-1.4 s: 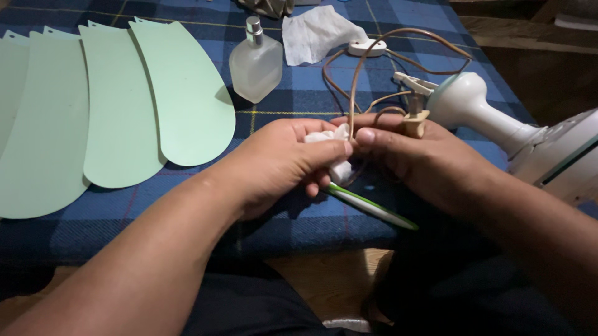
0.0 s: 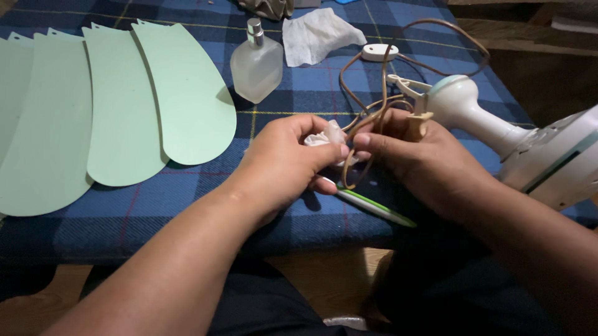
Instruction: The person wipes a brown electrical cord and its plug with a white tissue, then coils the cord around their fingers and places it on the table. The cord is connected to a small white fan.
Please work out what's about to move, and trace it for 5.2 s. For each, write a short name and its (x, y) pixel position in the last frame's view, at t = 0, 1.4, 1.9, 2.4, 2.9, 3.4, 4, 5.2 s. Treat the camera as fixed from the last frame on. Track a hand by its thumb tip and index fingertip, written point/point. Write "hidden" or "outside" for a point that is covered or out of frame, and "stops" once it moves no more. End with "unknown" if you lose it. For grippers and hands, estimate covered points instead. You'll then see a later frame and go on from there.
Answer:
brown electrical cord with plug and switch: (381, 107) (386, 112) (392, 110) (388, 112) (393, 109) (396, 106) (394, 108) (327, 76)
crumpled stained white tissue: (327, 140) (326, 141) (328, 127) (328, 121) (349, 140) (349, 126) (335, 121) (278, 79)
left hand: (350, 145)/(350, 137) (343, 139)/(341, 133) (323, 107)/(333, 129) (315, 131)/(296, 86) (321, 121)/(325, 133) (288, 120)/(283, 98) (324, 133)/(306, 83) (308, 68)/(310, 29)
right hand: (365, 136)/(357, 134) (406, 104)/(386, 114) (416, 97)/(401, 124) (401, 101)/(394, 134) (383, 117)/(372, 137) (383, 116)/(393, 136) (382, 115)/(368, 132) (357, 99)/(335, 94)

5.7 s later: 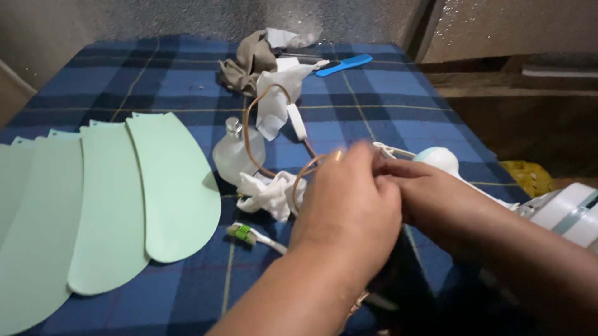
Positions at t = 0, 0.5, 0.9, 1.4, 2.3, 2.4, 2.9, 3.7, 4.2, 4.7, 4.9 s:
brown electrical cord with plug and switch: (306, 168) (305, 175) (298, 177) (340, 148) (335, 184) (335, 185) (318, 180) (297, 188) (287, 190) (303, 187) (328, 207)
small white fan body: (519, 207) (519, 207) (502, 229) (404, 106) (412, 114) stops
green and white toothbrush: (278, 247) (278, 247) (278, 247) (278, 247) (278, 247) (278, 247) (278, 247) (316, 299) (357, 223) (296, 200) (296, 200)
left hand: (380, 180)/(374, 169) (359, 208)/(362, 206) (393, 177)/(393, 182) (341, 158)/(354, 170) (339, 211)/(343, 195) (337, 211)/(341, 197) (320, 204)/(330, 188) (299, 183)/(308, 168) (288, 186)/(297, 167) (308, 195)/(321, 188) (333, 223)/(337, 231)
right hand: (374, 184)/(356, 178) (377, 167)/(363, 174) (412, 96)/(395, 99) (434, 72)/(421, 61) (422, 105)/(396, 117) (427, 108)/(400, 121) (320, 263)/(326, 255) (321, 318)/(329, 304) (345, 216)/(359, 224) (365, 123)/(340, 116) (418, 105)/(384, 118)

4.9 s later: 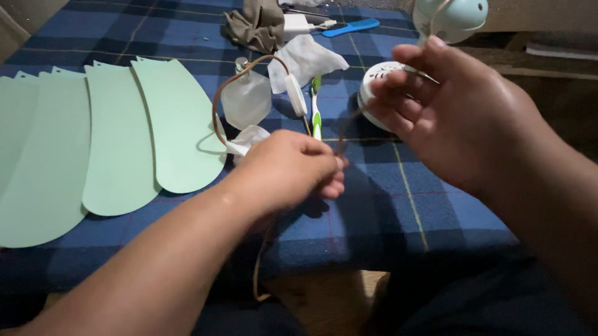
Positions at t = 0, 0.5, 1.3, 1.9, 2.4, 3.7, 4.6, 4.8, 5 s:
brown electrical cord with plug and switch: (338, 145) (338, 157) (341, 129) (374, 69) (421, 76) (405, 112) (403, 81) (403, 85) (395, 70)
left hand: (342, 161)/(343, 172) (336, 169)/(342, 181) (381, 59)/(393, 73) (362, 97)/(342, 86) (404, 91)/(396, 94) (395, 38)/(404, 56) (455, 95)/(442, 118) (435, 92)/(429, 116) (432, 73)/(438, 84)
right hand: (438, 39)/(402, 54) (453, 39)/(417, 52) (415, 53)/(368, 93) (449, 1)/(407, 14) (436, 18)/(405, 32) (460, 18)/(432, 28) (462, 12)/(444, 28) (464, 14)/(451, 29) (474, 11)/(422, 0)

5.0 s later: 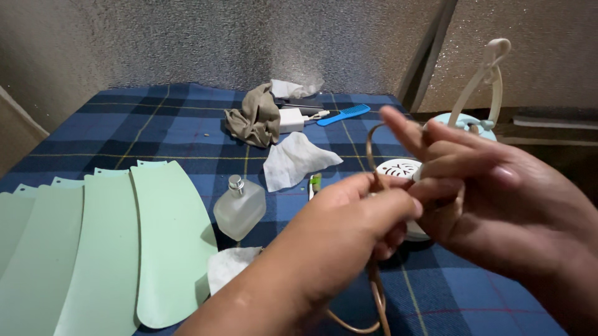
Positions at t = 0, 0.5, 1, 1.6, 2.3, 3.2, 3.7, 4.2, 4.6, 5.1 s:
brown electrical cord with plug and switch: (381, 187) (441, 195) (441, 209) (422, 205) (433, 172) (452, 223) (458, 195) (443, 209) (413, 203) (420, 206)
left hand: (415, 200)/(424, 205) (420, 234)/(403, 261) (355, 222)/(350, 252) (357, 150)/(356, 158) (430, 187)/(450, 234) (386, 248)/(363, 289) (352, 179)/(365, 186) (353, 173)/(354, 185) (386, 183)/(388, 210) (394, 190)/(404, 195)
right hand: (447, 132)/(398, 123) (481, 100)/(407, 122) (488, 98)/(395, 137) (450, 131)/(378, 179) (498, 72)/(393, 138) (453, 119)/(391, 114) (462, 136)/(372, 162) (424, 154)/(378, 208) (422, 131)/(380, 222) (410, 178)/(372, 188)

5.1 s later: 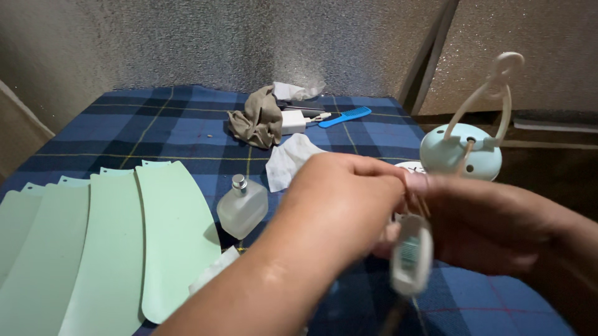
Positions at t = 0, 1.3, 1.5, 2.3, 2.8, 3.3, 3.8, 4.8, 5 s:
brown electrical cord with plug and switch: (419, 205) (444, 223) (435, 229) (459, 222) (438, 239) (438, 192) (434, 206) (421, 232) (432, 220)
left hand: (393, 190)/(403, 195) (447, 277)/(453, 325) (435, 299)/outside (368, 190)/(367, 212) (429, 188)/(400, 170) (442, 209)/(450, 250) (438, 229)/(446, 282) (378, 296)/(357, 297) (338, 257)/(314, 261)
right hand: (409, 178)/(371, 188) (437, 183)/(400, 162) (441, 162)/(375, 157) (448, 138)/(388, 243) (461, 115)/(438, 219) (471, 103)/(386, 162) (432, 126)/(394, 119) (419, 162)/(361, 185) (443, 153)/(372, 204)

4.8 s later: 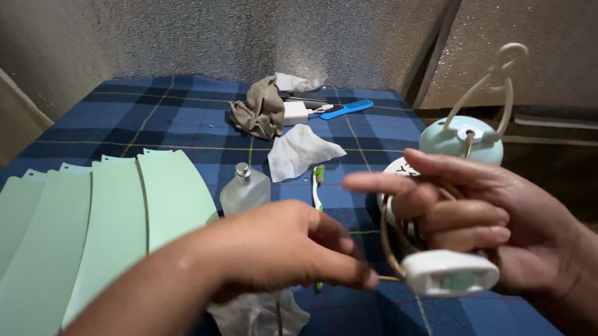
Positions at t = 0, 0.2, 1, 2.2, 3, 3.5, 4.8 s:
brown electrical cord with plug and switch: (425, 224) (436, 212) (432, 212) (422, 214) (416, 220) (424, 205) (400, 209)
left hand: (381, 286)/(360, 287) (341, 248)/(316, 251) (401, 188)/(386, 173) (361, 244)/(349, 256) (391, 169)/(383, 155) (427, 194)/(415, 193) (434, 258)/(399, 224)
right hand: (424, 154)/(365, 177) (449, 145)/(376, 196) (455, 103)/(391, 205) (474, 120)/(380, 160) (436, 127)/(370, 201) (437, 123)/(425, 163) (385, 153)/(336, 165)

